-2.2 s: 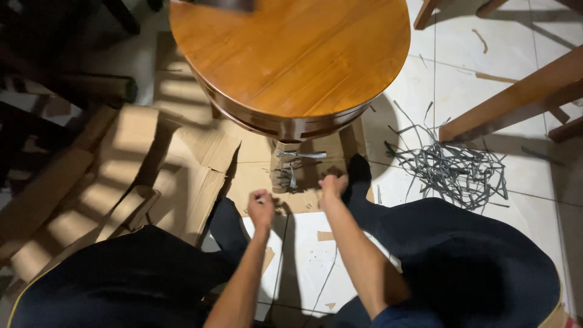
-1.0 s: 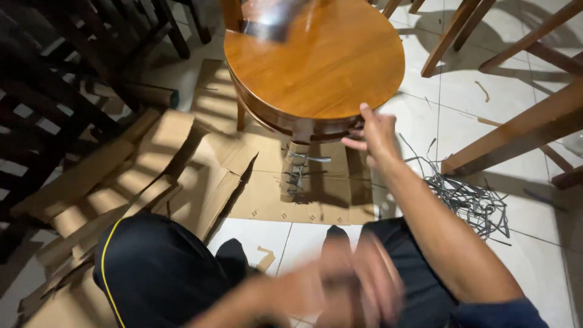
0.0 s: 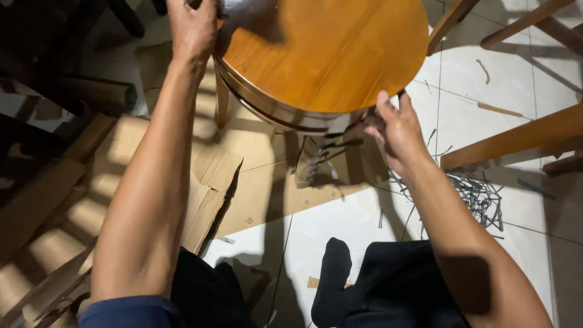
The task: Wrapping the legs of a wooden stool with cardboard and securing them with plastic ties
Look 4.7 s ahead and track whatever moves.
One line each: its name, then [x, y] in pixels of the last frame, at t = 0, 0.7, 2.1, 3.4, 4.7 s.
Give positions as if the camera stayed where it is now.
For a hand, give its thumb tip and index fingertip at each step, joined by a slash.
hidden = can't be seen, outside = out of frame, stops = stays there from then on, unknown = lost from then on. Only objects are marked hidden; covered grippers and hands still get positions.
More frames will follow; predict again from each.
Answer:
round wooden chair: [321, 53] [333, 38] [360, 44] [337, 60] [341, 60]
flat cardboard sheet: [269, 150] [289, 147] [303, 145] [287, 147] [287, 147]
left hand: outside [222, 4]/outside [301, 21]/[298, 1] [182, 186]/[179, 161] [223, 177]/[224, 182]
right hand: [381, 96]/[382, 86] [419, 56]/[420, 53] [389, 82]/[407, 82] [320, 132]/[328, 101] [274, 187]/[266, 154]

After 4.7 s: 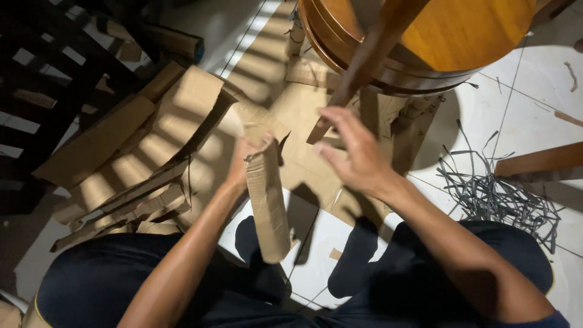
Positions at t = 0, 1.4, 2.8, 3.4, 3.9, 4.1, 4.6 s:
taped folded cardboard strip: [264, 187] [334, 115] [172, 127] [188, 150] [213, 159] [215, 165] [219, 158]
left hand: [271, 135]/[271, 140] [328, 108]/[317, 99] [190, 143]/[171, 132] [194, 221]/[189, 213] [181, 220]/[181, 212] [181, 219]/[183, 216] [186, 211]/[185, 211]
right hand: [321, 147]/[319, 114] [360, 127]/[367, 110] [309, 148]/[304, 134] [326, 163]/[321, 154] [328, 164]/[324, 156] stops

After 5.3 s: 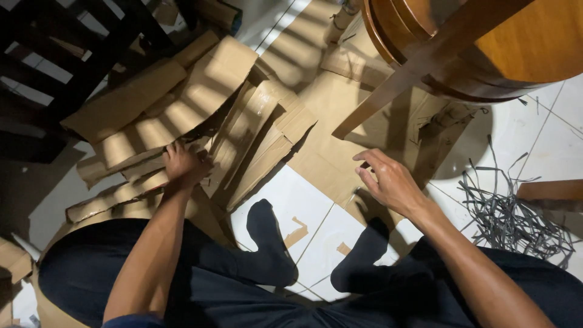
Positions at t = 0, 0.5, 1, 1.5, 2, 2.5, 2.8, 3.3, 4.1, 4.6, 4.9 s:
taped folded cardboard strip: [242, 137] [242, 137] [242, 137] [269, 150] [274, 161] stops
curled cardboard sleeve: [159, 162] [159, 162] [175, 156] [223, 151] [289, 125] [404, 169] [486, 203] [565, 146] [418, 92] [420, 97] [416, 99]
left hand: [209, 156]/[194, 151] [210, 161]/[195, 138] [207, 154]/[191, 145] [248, 146]/[235, 123] [242, 133]/[228, 100] [315, 179]/[344, 126] [350, 176]/[377, 164] [376, 129]/[383, 119] [363, 89]/[362, 66] [381, 108]/[376, 82] [376, 108]/[371, 81]
right hand: [360, 171]/[356, 162] [361, 172]/[358, 164] [364, 172]/[362, 163] [366, 169]/[362, 160] [366, 168]/[361, 157] [353, 179]/[359, 121] [366, 202]/[368, 146] [392, 163]/[406, 131] [390, 120]/[393, 126] [379, 118]/[393, 112] [373, 117]/[394, 109]

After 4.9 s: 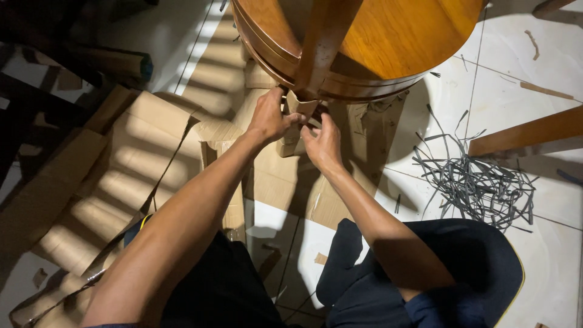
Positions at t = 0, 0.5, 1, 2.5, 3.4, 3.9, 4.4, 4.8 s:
curled cardboard sleeve: [295, 124] [292, 124] [292, 126] [291, 124] [292, 128] [305, 135] stops
left hand: [300, 120]/[288, 95] [298, 115]/[289, 89] [298, 115]/[289, 91] [298, 110]/[289, 91] [300, 119]/[292, 105] [299, 131]/[292, 119] stops
right hand: [301, 128]/[320, 114] [298, 127]/[321, 115] [300, 127]/[318, 113] [298, 117]/[303, 118] [303, 148]/[311, 144] [425, 180]/[424, 173] [417, 178]/[420, 174] [428, 172]/[428, 170]

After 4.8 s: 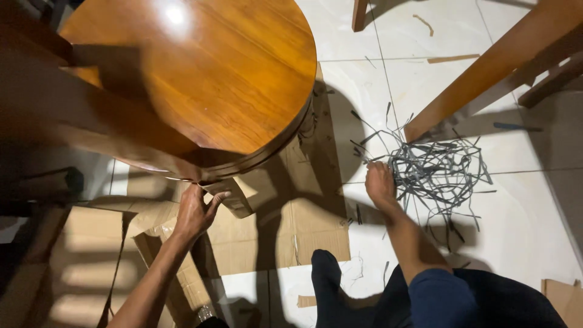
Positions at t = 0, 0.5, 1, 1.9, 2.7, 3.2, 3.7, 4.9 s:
curled cardboard sleeve: [231, 198] [226, 194] [219, 198] [232, 189] [215, 202] [205, 211] [213, 208] [211, 219]
gray plastic tie: [378, 160] [390, 156] [412, 111] [273, 188] [260, 197] [246, 202] [199, 185] [213, 195]
left hand: [223, 196]/[212, 186] [225, 186]/[206, 168] [221, 186]/[201, 172] [230, 188]/[214, 184] [227, 193]/[204, 179] [191, 188]/[202, 182] [183, 183]/[189, 181] [188, 198]/[200, 199]
right hand: [370, 173]/[370, 170] [386, 164]/[385, 162] [410, 115]/[408, 114] [254, 147]/[256, 141] [234, 187]/[244, 186] [188, 207]/[202, 183] [198, 200]/[215, 178] [227, 208]/[228, 202]

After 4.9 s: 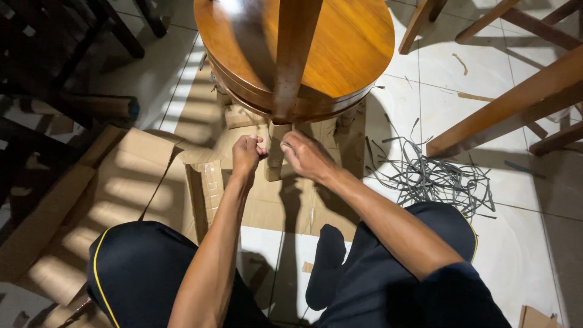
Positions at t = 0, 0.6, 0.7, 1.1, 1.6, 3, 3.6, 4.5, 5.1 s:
gray plastic tie: [273, 139] [275, 143] [276, 143] [276, 140] [271, 139] [285, 143] [282, 136] [281, 132] [287, 133]
left hand: [252, 136]/[260, 141] [272, 144]/[273, 150] [273, 146]/[274, 151] [281, 154]/[279, 161] [284, 153]/[282, 166] [281, 137]/[283, 142] [264, 134]/[265, 137] [252, 129]/[254, 130] [259, 124]/[262, 129]
right hand: [284, 152]/[284, 148] [287, 140]/[285, 137] [287, 138]/[285, 136] [283, 136]/[282, 134] [280, 141]/[274, 137] [287, 145]/[280, 143] [309, 132]/[301, 133] [299, 135]/[294, 137] [311, 127]/[306, 131]

